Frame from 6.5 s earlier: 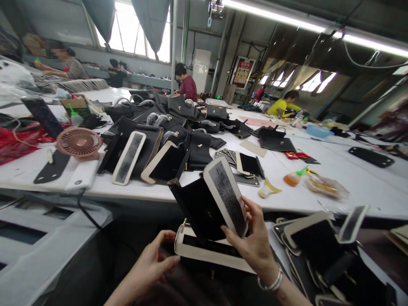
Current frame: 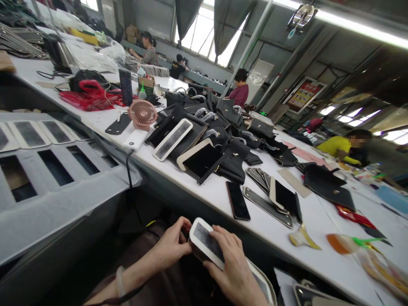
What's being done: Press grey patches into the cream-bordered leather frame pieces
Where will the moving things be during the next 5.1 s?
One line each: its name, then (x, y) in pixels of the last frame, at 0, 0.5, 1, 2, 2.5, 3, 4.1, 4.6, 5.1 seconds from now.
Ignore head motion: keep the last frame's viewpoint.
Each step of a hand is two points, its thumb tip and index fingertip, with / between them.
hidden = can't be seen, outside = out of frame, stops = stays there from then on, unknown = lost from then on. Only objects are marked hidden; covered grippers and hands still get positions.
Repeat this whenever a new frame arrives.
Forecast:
black leather bag with cream-framed base: (226, 274) (226, 270) (220, 264) (217, 252) (212, 251) (212, 252) (218, 252) (218, 250) (228, 258)
black insert with cream-bordered grey patch: (223, 257) (223, 256) (219, 256) (215, 249) (212, 250) (212, 249) (217, 244) (218, 241) (229, 252)
left hand: (193, 248)/(192, 233) (193, 248)/(192, 233) (192, 251)/(192, 234) (193, 248)/(194, 229) (194, 223)/(195, 224) unknown
right hand: (214, 263)/(209, 235) (213, 272)/(209, 238) (212, 272)/(208, 242) (210, 266)/(209, 241) (214, 251)/(209, 242) (206, 262)/(203, 237) (196, 245)/(198, 228) (194, 237)/(200, 226) (193, 247)/(201, 228)

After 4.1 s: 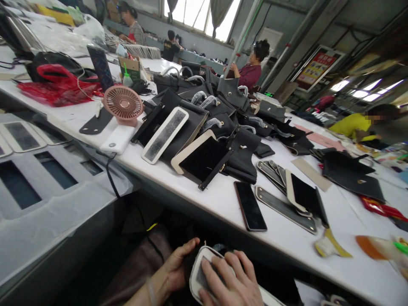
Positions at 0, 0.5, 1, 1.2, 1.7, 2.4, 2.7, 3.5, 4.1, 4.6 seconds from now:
black leather bag with cream-framed base: (229, 291) (231, 292) (245, 302) outside outside outside outside (238, 302) outside (238, 304)
black insert with cream-bordered grey patch: (229, 287) (230, 287) (246, 300) outside outside outside outside (240, 302) outside outside
left hand: (196, 242)/(202, 249) (194, 241)/(197, 242) (194, 241)/(201, 241) (198, 261)/(195, 252) (203, 265)/(196, 268) (201, 279)/(195, 268) (222, 278)/(224, 259) outside outside outside
right hand: (200, 287)/(202, 261) (196, 284)/(203, 258) (196, 287)/(206, 262) (200, 287)/(202, 265) (216, 294)/(212, 280) (220, 289)/(212, 273) outside/(273, 297) outside outside outside

